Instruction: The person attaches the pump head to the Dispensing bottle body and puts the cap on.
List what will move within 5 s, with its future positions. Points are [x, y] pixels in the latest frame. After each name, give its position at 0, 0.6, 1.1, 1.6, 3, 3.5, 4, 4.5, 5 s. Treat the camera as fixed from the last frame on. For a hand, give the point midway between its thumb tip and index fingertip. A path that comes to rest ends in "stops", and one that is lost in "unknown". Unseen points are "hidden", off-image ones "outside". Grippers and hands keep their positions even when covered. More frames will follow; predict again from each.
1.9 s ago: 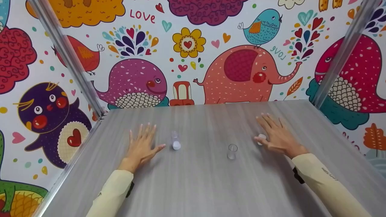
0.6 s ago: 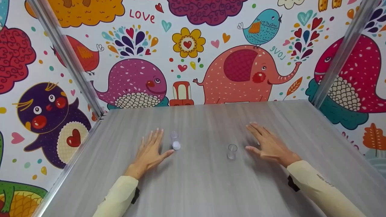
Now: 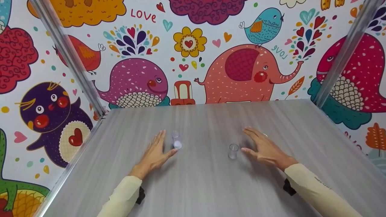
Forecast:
left hand: [170, 143] [172, 141] [175, 140] [176, 139] stops
right hand: [242, 143] [239, 145] [237, 149] [235, 150] [247, 144] [255, 142] [263, 141] [266, 140] [262, 141]

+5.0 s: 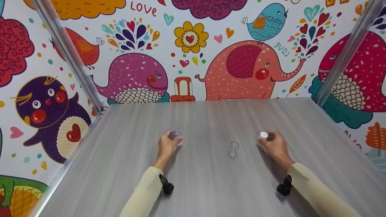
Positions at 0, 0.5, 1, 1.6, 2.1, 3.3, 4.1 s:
white pump head: [264, 136] [264, 136] [264, 136] [263, 135] [262, 134] [253, 127] [246, 124]
right hand: [262, 139] [262, 140] [263, 140] [264, 139] [262, 137] [254, 132] [245, 127]

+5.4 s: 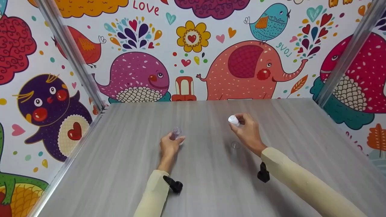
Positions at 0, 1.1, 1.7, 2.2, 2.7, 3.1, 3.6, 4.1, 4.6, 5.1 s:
white pump head: [233, 121] [223, 123] [218, 123] [212, 124] [209, 126] [205, 128] [199, 129] [196, 128] [191, 127] [187, 129]
right hand: [232, 124] [221, 126] [215, 126] [209, 128] [207, 131] [203, 133] [197, 133] [194, 132] [189, 132] [184, 133]

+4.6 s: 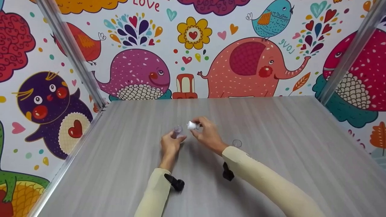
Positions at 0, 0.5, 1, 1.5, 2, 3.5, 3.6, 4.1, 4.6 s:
white pump head: [192, 125] [188, 127] [186, 124] [184, 123] [182, 122] [177, 123] stops
right hand: [190, 130] [185, 131] [184, 128] [183, 126] [180, 125] stops

